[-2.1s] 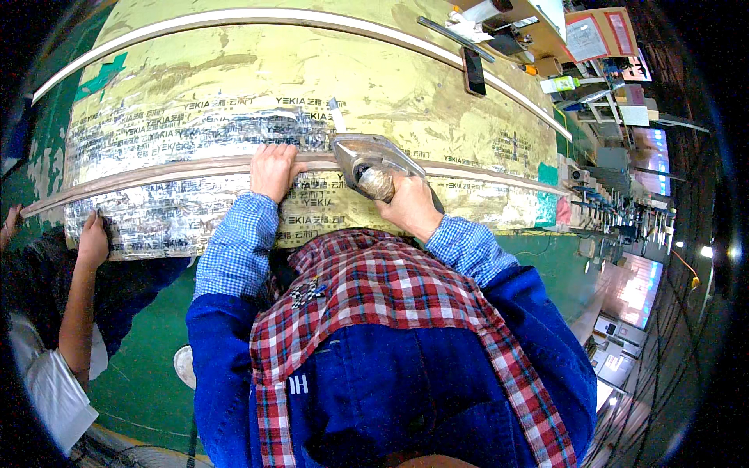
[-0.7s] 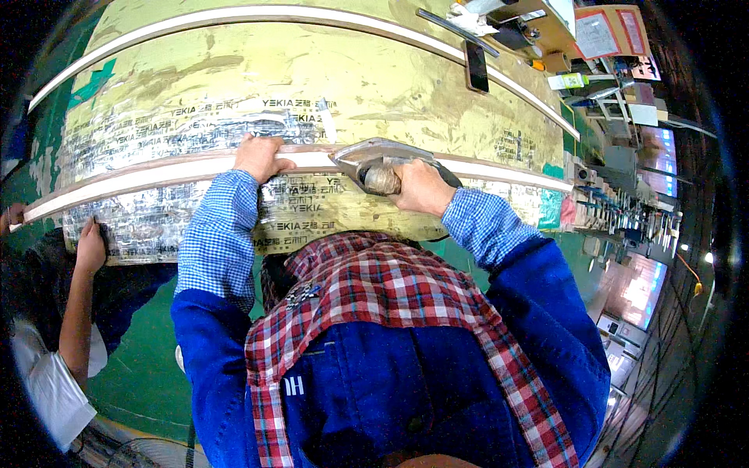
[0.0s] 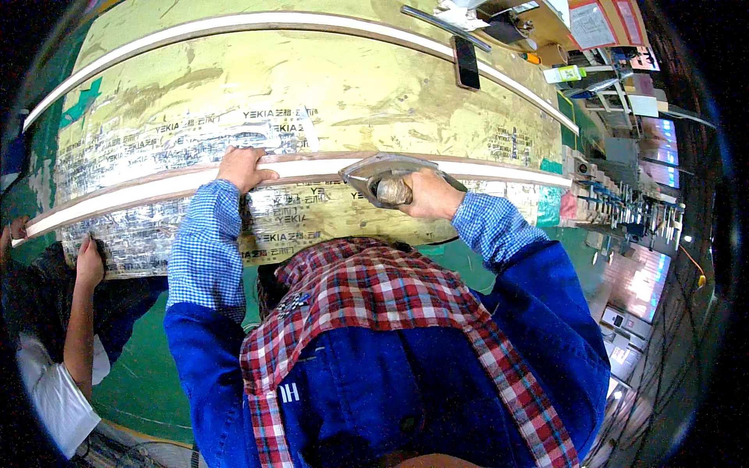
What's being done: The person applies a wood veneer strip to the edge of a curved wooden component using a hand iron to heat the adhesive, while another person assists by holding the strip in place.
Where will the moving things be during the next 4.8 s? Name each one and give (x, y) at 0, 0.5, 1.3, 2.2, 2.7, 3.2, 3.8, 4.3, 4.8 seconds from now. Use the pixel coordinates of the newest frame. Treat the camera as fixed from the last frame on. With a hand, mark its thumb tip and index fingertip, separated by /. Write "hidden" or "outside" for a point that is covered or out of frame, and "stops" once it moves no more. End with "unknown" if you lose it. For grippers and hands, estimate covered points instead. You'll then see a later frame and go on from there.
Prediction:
metal hand iron: (396, 181) (422, 203) (418, 191) (242, 210) (314, 196) (277, 192) (262, 192) (284, 176) (283, 174)
long veneered wooden strip: (330, 167) (346, 165) (289, 186) (264, 187) (274, 187) (275, 189) (275, 183) (280, 174) (280, 169)
left hand: (276, 176)/(262, 158) (272, 176)/(256, 157) (196, 203)/(189, 194) (172, 202)/(163, 195) (168, 202)/(163, 196) (168, 203)/(162, 197) (174, 198)/(163, 190) (176, 194)/(162, 184) (175, 194)/(163, 177)
right hand: (402, 206)/(406, 194) (424, 225)/(424, 206) (426, 175)/(430, 167) (242, 215)/(248, 199) (315, 184)/(330, 171) (278, 188)/(297, 171) (267, 203)/(278, 181) (288, 204)/(292, 176) (288, 210)/(286, 182)

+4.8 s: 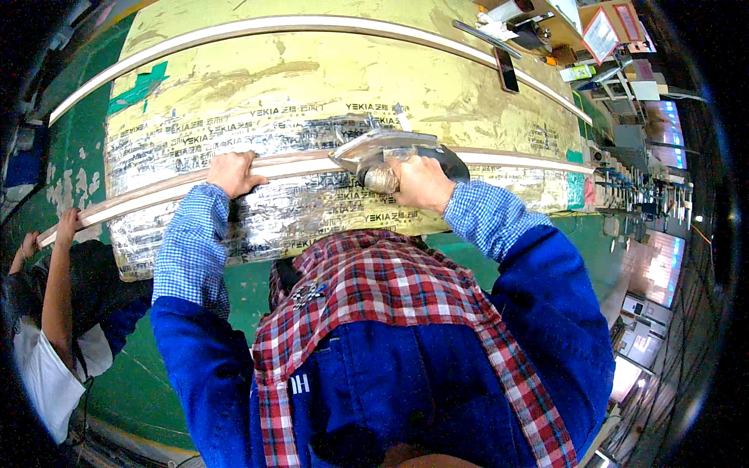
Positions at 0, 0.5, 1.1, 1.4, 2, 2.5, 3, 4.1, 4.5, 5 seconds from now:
metal hand iron: (392, 159) (387, 156) (396, 163) (408, 165) (435, 203) (442, 152) (368, 173) (334, 181) (257, 191) (314, 180)
long veneered wooden strip: (377, 158) (376, 157) (379, 156) (381, 153) (388, 151) (361, 164) (325, 173) (333, 175) (344, 173) (348, 170)
left hand: (265, 180)/(249, 164) (266, 181)/(250, 161) (265, 182)/(253, 162) (265, 181)/(251, 160) (259, 179)/(238, 161) (260, 182)/(238, 170) (174, 209)/(151, 202) (166, 209)/(160, 197) (172, 209)/(162, 199) (171, 204)/(161, 196)
right hand: (398, 190)/(393, 166) (395, 189)/(393, 165) (404, 189)/(402, 173) (414, 190)/(414, 176) (440, 215)/(437, 196) (447, 139)/(448, 135) (368, 163)/(377, 147) (332, 175)/(346, 160) (252, 197)/(272, 179) (312, 171)/(326, 155)

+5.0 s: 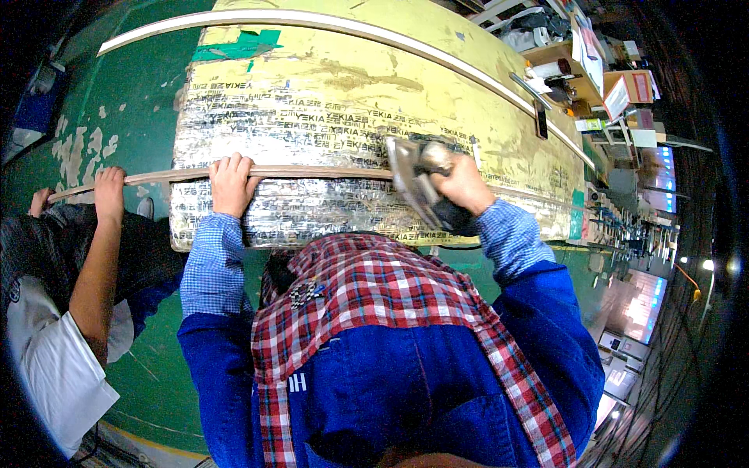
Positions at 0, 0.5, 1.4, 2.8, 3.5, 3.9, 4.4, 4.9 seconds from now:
metal hand iron: (426, 183) (415, 171) (391, 159) (426, 173) (398, 164) (398, 176) (441, 204) (424, 179)
long veneered wooden strip: (451, 180) (456, 175) (454, 166) (468, 171) (458, 162) (461, 167) stops
left hand: (256, 176)/(249, 164) (262, 165)/(246, 153) (265, 167)/(252, 150) (263, 163)/(248, 147) (269, 166)/(254, 150) (266, 164)/(254, 141) (340, 182)/(350, 163) (338, 184)/(346, 168)
right hand: (430, 175)/(436, 165) (421, 174)/(427, 161) (398, 178)/(401, 165) (434, 191)/(437, 177) (404, 171)/(408, 163) (401, 199)/(401, 183) (447, 212)/(447, 200) (429, 180)/(428, 170)

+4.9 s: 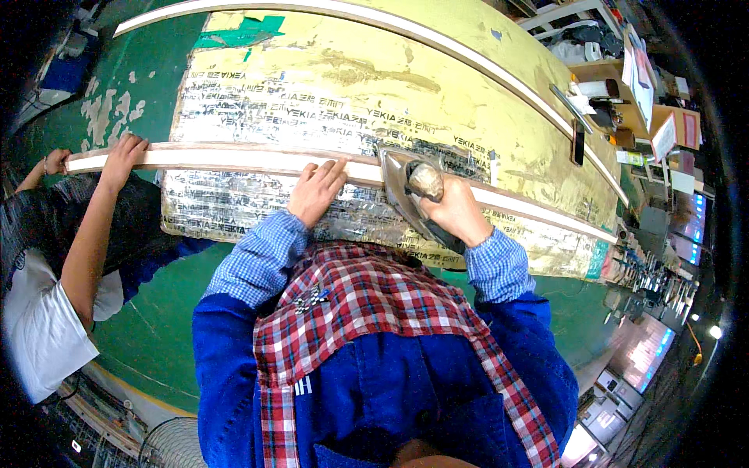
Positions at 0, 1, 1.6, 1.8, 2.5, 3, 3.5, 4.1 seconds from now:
metal hand iron: (419, 197) (380, 189) (445, 202) (435, 189) (400, 175) (412, 193) (416, 201) (401, 187)
long veneered wooden strip: (470, 192) (466, 192) (480, 200) (475, 198) (426, 178) (459, 198) (489, 214) (471, 191)
left hand: (328, 187)/(340, 171) (294, 179)/(289, 170) (338, 180)/(348, 161) (343, 176)/(353, 158) (214, 165)/(210, 129) (252, 168)/(247, 157) (293, 171)/(286, 163) (206, 159)/(197, 150)
right hand: (423, 200)/(426, 187) (389, 205)/(395, 193) (450, 203)/(455, 190) (446, 190)/(450, 177) (414, 166)/(423, 143) (425, 184)/(435, 163) (421, 199)/(433, 188) (400, 197)/(414, 193)

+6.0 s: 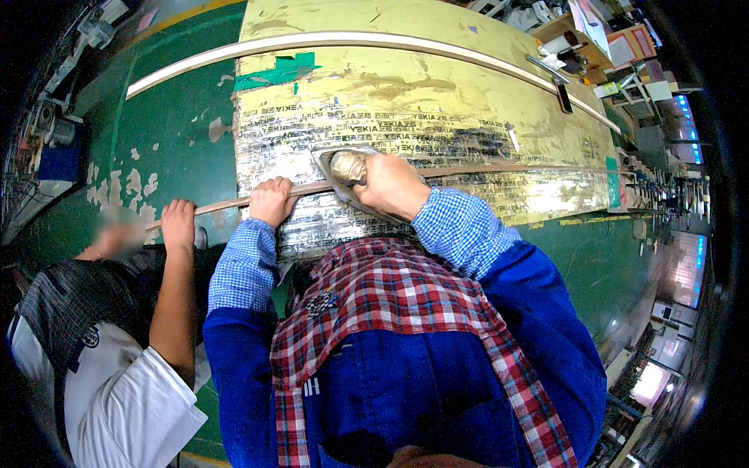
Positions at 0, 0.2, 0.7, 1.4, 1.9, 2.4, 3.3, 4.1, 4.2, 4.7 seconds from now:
metal hand iron: (357, 179) (427, 171) (453, 176) (408, 176) (440, 165) (415, 166) (399, 169) (442, 165) (452, 165) (439, 165)
long veneered wooden strip: (497, 168) (506, 167) (510, 167) (511, 163) (510, 161) (502, 154) (496, 149) (503, 146) stops
left hand: (295, 197)/(286, 189) (292, 197)/(285, 189) (295, 197)/(285, 189) (298, 193)/(284, 187) (300, 189)/(282, 180) (301, 189)/(288, 169) (302, 190)/(291, 175) stops
right hand: (361, 187)/(377, 177) (431, 164)/(444, 162) (457, 162)/(468, 163) (409, 184)/(420, 174) (445, 173)/(454, 160) (420, 192)/(421, 172) (408, 197)/(405, 177) (452, 184)/(446, 168) (461, 184)/(455, 169) (444, 165)/(450, 161)

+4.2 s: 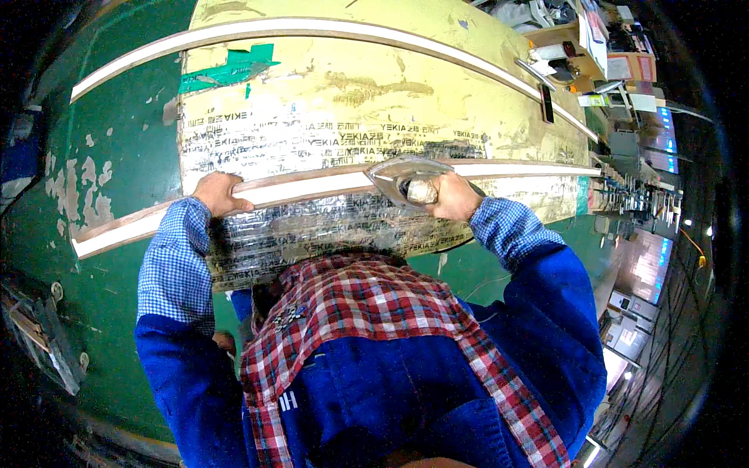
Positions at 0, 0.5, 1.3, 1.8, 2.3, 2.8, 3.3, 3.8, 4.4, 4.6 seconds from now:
metal hand iron: (418, 184) (404, 183) (360, 213) (372, 212) (385, 175) (351, 215) (220, 250) (253, 243) (229, 238) (212, 248)
long veneered wooden strip: (482, 168) (481, 167) (460, 176) (431, 189) (438, 183) (423, 197) (355, 209) (392, 197) (391, 197) (396, 191)
left hand: (251, 209)/(239, 192) (250, 208)/(240, 190) (258, 204)/(245, 180) (256, 208)/(239, 177) (138, 253)/(125, 227) (136, 253)/(123, 250) (141, 255)/(126, 250) (139, 258)/(123, 250) stops
right hand: (426, 206)/(421, 188) (409, 186)/(416, 178) (357, 241)/(361, 224) (385, 216)/(386, 201) (393, 172)/(399, 154) (350, 204)/(372, 196) (222, 268)/(240, 251) (254, 257)/(270, 241) (229, 264)/(245, 246) (205, 274)/(217, 253)

